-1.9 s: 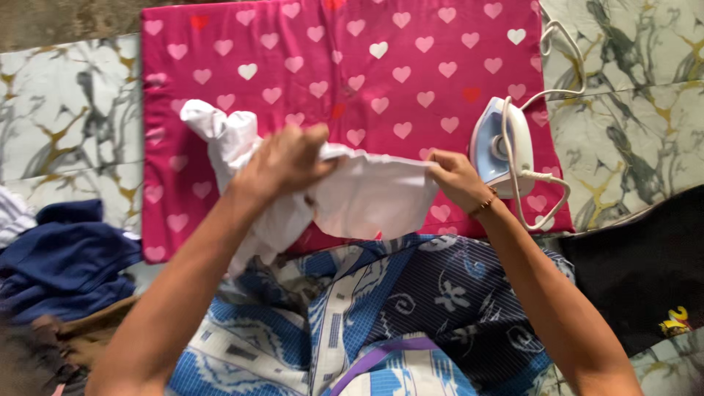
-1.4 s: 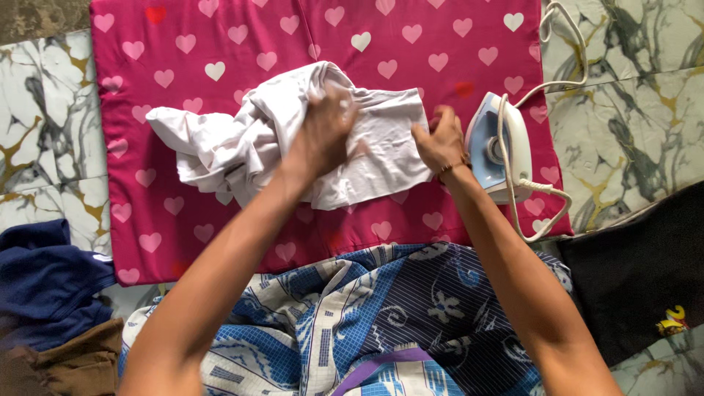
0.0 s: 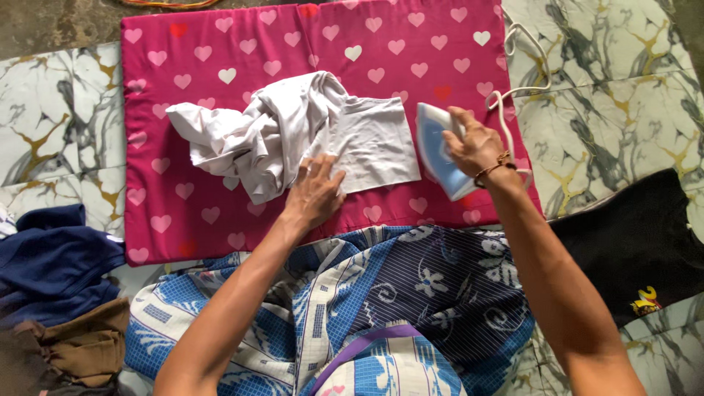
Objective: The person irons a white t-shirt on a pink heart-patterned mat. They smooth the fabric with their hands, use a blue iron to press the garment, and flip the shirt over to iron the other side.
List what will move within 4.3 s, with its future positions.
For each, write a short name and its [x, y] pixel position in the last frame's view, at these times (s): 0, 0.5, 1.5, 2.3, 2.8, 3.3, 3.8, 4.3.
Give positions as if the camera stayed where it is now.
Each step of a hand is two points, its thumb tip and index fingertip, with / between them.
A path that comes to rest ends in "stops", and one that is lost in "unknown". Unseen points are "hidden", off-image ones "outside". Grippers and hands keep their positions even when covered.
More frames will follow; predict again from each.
blue and white iron: [449, 152] [406, 137] [365, 152] [354, 165] [353, 160] [365, 164] [352, 174] [413, 170]
left hand: [338, 194]/[340, 172] [315, 192]/[319, 173] [321, 188]/[320, 184] [318, 181]/[319, 180] [317, 180]/[319, 175] [316, 179]/[319, 170] [317, 179]/[318, 172] [350, 179]/[340, 157]
right hand: [447, 135]/[451, 108] [406, 114]/[407, 92] [360, 134]/[363, 109] [347, 146]/[349, 121] [350, 142]/[349, 116] [368, 144]/[360, 117] [355, 156]/[344, 132] [411, 148]/[412, 129]

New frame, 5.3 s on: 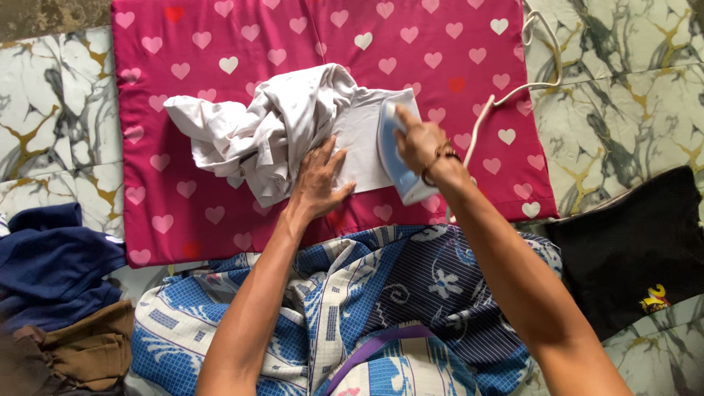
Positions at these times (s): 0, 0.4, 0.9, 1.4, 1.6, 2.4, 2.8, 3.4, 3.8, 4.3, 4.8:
blue and white iron: [405, 154] [387, 135] [377, 149] [360, 178] [375, 145] [419, 147] [423, 139] [424, 140] [399, 167] [377, 175] [371, 170]
left hand: [353, 186]/[345, 149] [353, 184]/[346, 151] [336, 179]/[338, 153] [334, 172]/[332, 160] [335, 180]/[332, 169] [358, 172]/[356, 160] [370, 182]/[354, 141] [365, 185]/[352, 143] [365, 187]/[352, 144] [350, 178]/[341, 167] [333, 169]/[326, 173]
right hand: [398, 129]/[398, 104] [383, 111]/[382, 88] [382, 131]/[374, 101] [363, 164]/[358, 135] [376, 124]/[370, 96] [419, 123]/[417, 105] [421, 118]/[419, 99] [428, 116]/[423, 98] [393, 149]/[389, 123] [370, 158]/[365, 132] [363, 151]/[364, 125]

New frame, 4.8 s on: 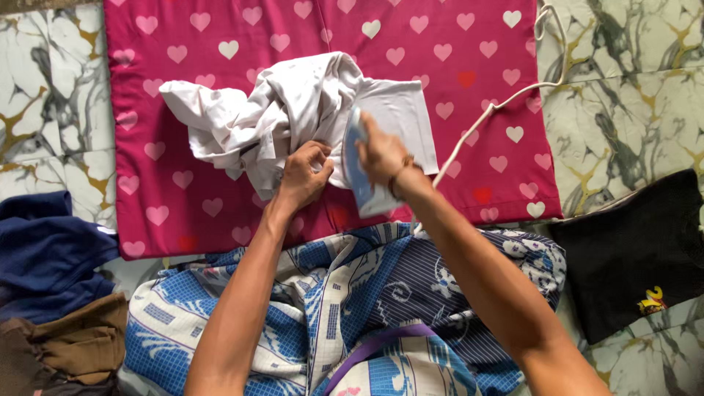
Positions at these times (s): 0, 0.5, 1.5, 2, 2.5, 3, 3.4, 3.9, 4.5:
blue and white iron: [368, 163] [372, 157] [419, 148] [455, 169] [605, 109] [587, 129] [590, 127] [600, 120] [600, 120]
left hand: [330, 161]/[323, 165] [326, 160]/[318, 168] [363, 164]/[352, 127] [363, 160]/[354, 124] [420, 166]/[422, 132] [517, 185]/[528, 156] [516, 185]/[526, 162] [393, 183]/[396, 144] [345, 184]/[342, 165]
right hand: [361, 144]/[363, 116] [369, 142]/[361, 112] [419, 129]/[409, 106] [454, 137]/[428, 121] [601, 118]/[622, 99] [571, 135]/[577, 134] [564, 145]/[580, 135] [497, 152]/[507, 143] [297, 117]/[278, 96]

